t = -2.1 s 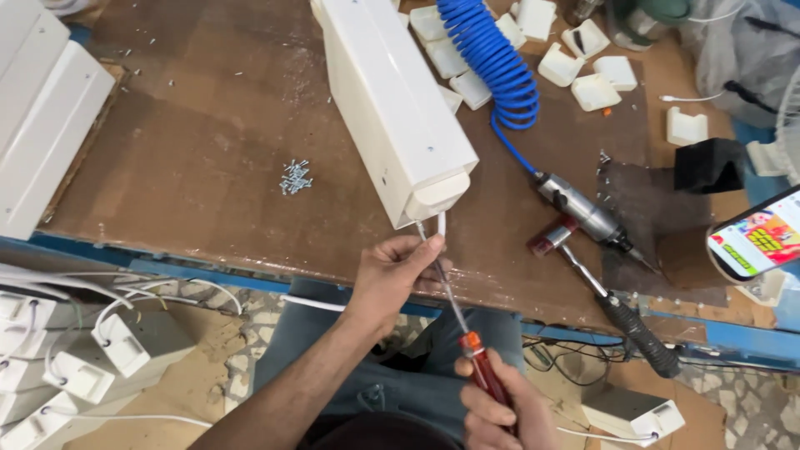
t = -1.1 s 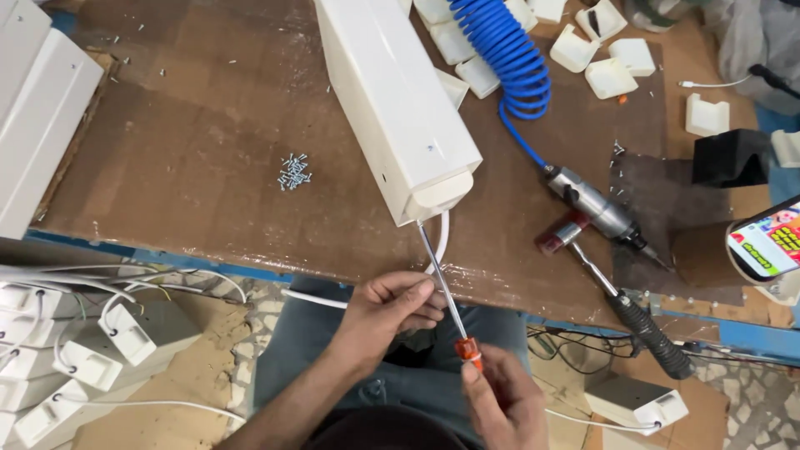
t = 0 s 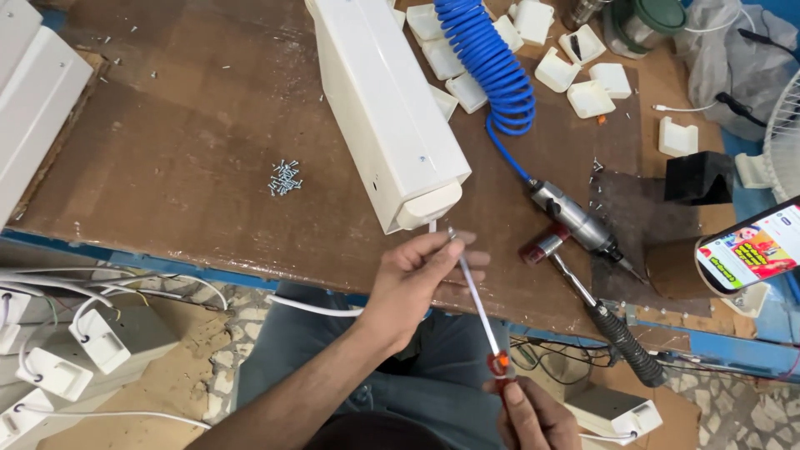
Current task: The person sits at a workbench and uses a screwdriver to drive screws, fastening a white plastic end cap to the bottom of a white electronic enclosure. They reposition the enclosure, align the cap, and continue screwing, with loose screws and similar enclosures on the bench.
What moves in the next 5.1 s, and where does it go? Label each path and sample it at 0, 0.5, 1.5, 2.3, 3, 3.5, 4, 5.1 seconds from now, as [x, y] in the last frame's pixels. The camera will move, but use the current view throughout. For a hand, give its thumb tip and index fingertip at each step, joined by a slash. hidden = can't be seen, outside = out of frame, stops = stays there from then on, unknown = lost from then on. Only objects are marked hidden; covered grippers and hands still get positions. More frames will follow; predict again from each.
red-handled screwdriver: [492, 342] [512, 319] [497, 319] [497, 337] [445, 345] [443, 345] [441, 344] [439, 336]
left hand: [451, 247]/[468, 239] [462, 228]/[479, 221] [460, 233]/[472, 228] [466, 245]/[478, 245] [411, 250]/[425, 246] [411, 247]/[422, 249] [407, 242]/[420, 247] [410, 239]/[420, 246]
right hand: [511, 388]/[491, 391] [537, 348]/[511, 371] [525, 350]/[494, 371] [516, 393]/[522, 371] [464, 376]/[461, 371] [463, 382]/[450, 379] [470, 374]/[437, 395] [472, 373]/[437, 383]

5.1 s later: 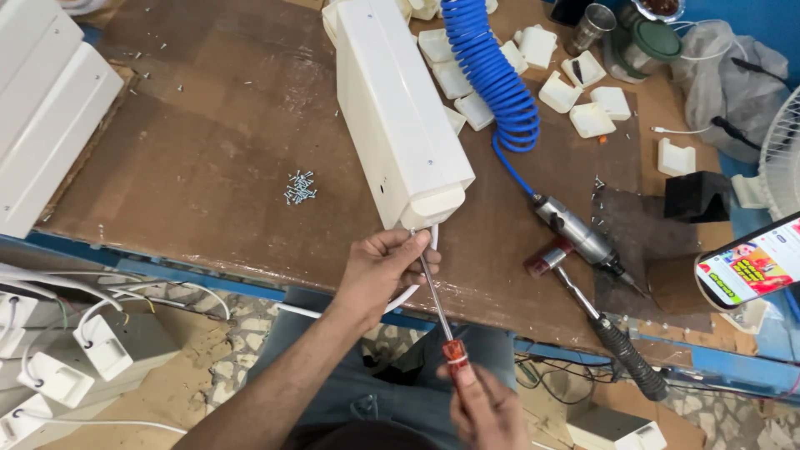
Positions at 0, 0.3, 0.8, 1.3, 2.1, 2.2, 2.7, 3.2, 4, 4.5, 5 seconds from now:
red-handled screwdriver: [449, 334] [454, 335] [446, 336] [454, 339] [446, 341] [447, 338] [449, 335] [451, 339] [477, 332] stops
white electronic enclosure: [398, 110] [398, 110] [398, 110] [395, 116] [397, 120] [398, 119] [400, 120] [398, 122] [392, 128] stops
left hand: [423, 237]/[431, 245] [424, 242]/[433, 246] [417, 240]/[428, 244] [425, 25]/outside [415, 29]/[379, 26] [415, 28]/[378, 33] [414, 29]/[382, 28] [413, 32]/[381, 35] [392, 36]/[356, 7] [391, 36]/[358, 17] [389, 34]/[358, 35]
right hand: [481, 369]/[446, 380] [484, 369]/[447, 380] [448, 377]/[457, 355] [453, 370]/[471, 339] [462, 370]/[454, 363] [465, 361]/[449, 359] [466, 360]/[451, 356] [469, 364]/[459, 364] [499, 354]/[485, 355] [479, 364]/[485, 351] [490, 357]/[494, 348]

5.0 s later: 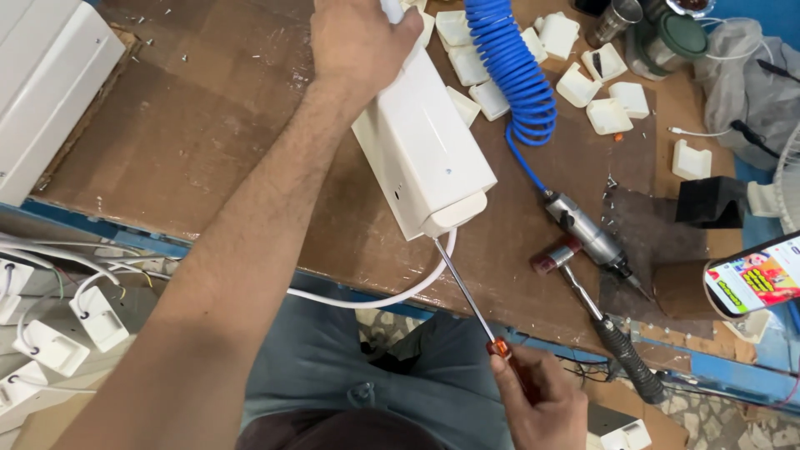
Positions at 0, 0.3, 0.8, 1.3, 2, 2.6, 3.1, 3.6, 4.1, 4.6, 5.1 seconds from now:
red-handled screwdriver: [491, 335] [484, 338] [486, 338] [484, 341] [482, 340] [477, 339] stops
left hand: [417, 15]/[383, 14] [421, 15]/[386, 14] [416, 18]/[380, 9] [420, 19]/[384, 4] [413, 20]/outside [401, 11]/outside [442, 270]/[443, 267] [440, 259]/[453, 263] [434, 257]/[440, 229] [438, 266]/[439, 223] [436, 264]/[438, 223]
right hand: [499, 364]/[502, 353] [501, 363]/[494, 364] [488, 364]/[495, 355] [509, 352]/[486, 363] [490, 360]/[483, 351] [505, 348]/[464, 357] [473, 359]/[501, 349] [486, 375]/[496, 354] [507, 364]/[478, 357] [490, 372]/[502, 341] [486, 373]/[503, 348]

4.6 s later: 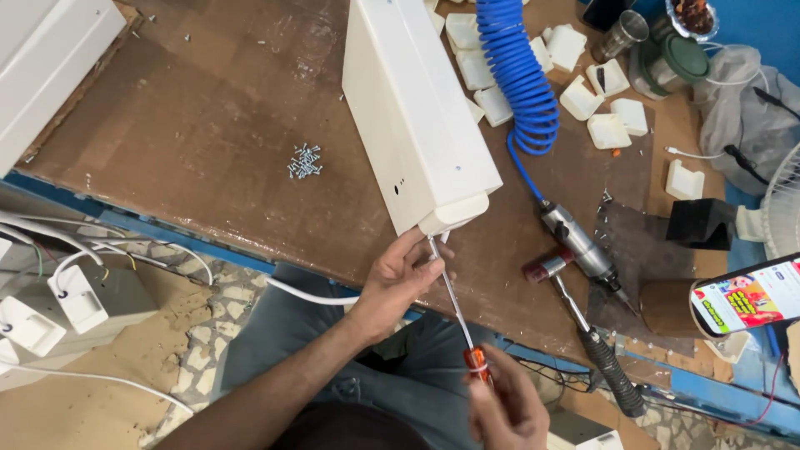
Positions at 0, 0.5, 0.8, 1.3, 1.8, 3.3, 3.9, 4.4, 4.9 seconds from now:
right hand: [482, 377]/[495, 346] [478, 378]/[496, 354] [486, 379]/[494, 354] [490, 379]/[470, 363] [489, 381]/[474, 354] [494, 378]/[487, 352] [482, 376]/[499, 351] [478, 372]/[493, 352] [478, 379]/[504, 356]

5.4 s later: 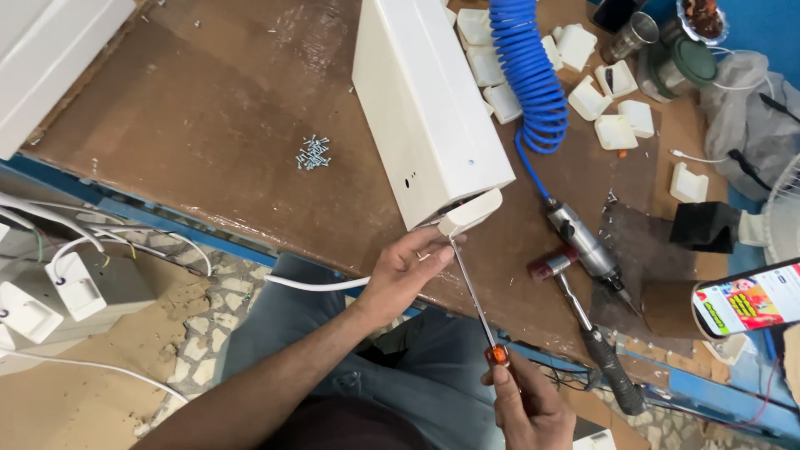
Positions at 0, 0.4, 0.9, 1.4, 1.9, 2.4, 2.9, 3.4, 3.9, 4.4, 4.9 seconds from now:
red-handled screwdriver: [491, 340] [498, 345] [500, 354] [529, 356] [505, 346] [504, 353] [467, 356] [463, 356] [468, 368] [489, 347] [492, 348]
small silver screw: hidden hidden hidden hidden hidden hidden [405, 257] [400, 258] [398, 274] [450, 233] [453, 238]
left hand: [446, 254]/[457, 234] [448, 257]/[458, 237] [445, 262]/[456, 238] [397, 252]/[395, 231] [321, 179]/[319, 158] [325, 174]/[320, 170] [393, 263]/[401, 254] [389, 247]/[395, 255] [399, 264]/[395, 269] [428, 241]/[443, 225] [432, 228]/[448, 225]
right hand: [500, 372]/[500, 354] [493, 378]/[517, 355] [499, 391]/[518, 370] [534, 389]/[540, 371] [510, 381]/[517, 364] [507, 384]/[517, 369] [478, 391]/[490, 368] [473, 392]/[485, 369] [474, 395]/[492, 374] [498, 384]/[500, 365] [499, 385]/[505, 365]

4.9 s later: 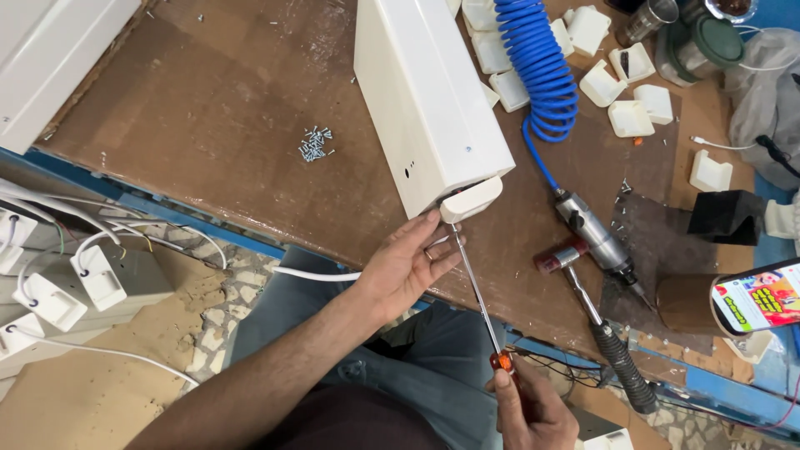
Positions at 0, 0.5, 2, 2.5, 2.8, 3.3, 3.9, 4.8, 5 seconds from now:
red-handled screwdriver: [494, 340] [492, 340] [498, 322] [496, 321] [487, 324] [487, 320] [490, 323] [508, 308] [508, 312]
left hand: [429, 217]/[447, 214] [434, 224]/[448, 225] [437, 222]/[450, 220] [453, 244]/[465, 245] [453, 257]/[468, 253] [457, 257]/[470, 258] [461, 262]/[470, 264] [473, 246]/[478, 247] [472, 246]/[476, 249]
right hand: [500, 377]/[507, 357] [499, 375]/[506, 356] [516, 345]/[499, 337] [506, 366]/[495, 353] [516, 364]/[488, 356] [523, 368]/[485, 377] [517, 361]/[493, 379] [509, 341]/[534, 329] [516, 337]/[534, 324]

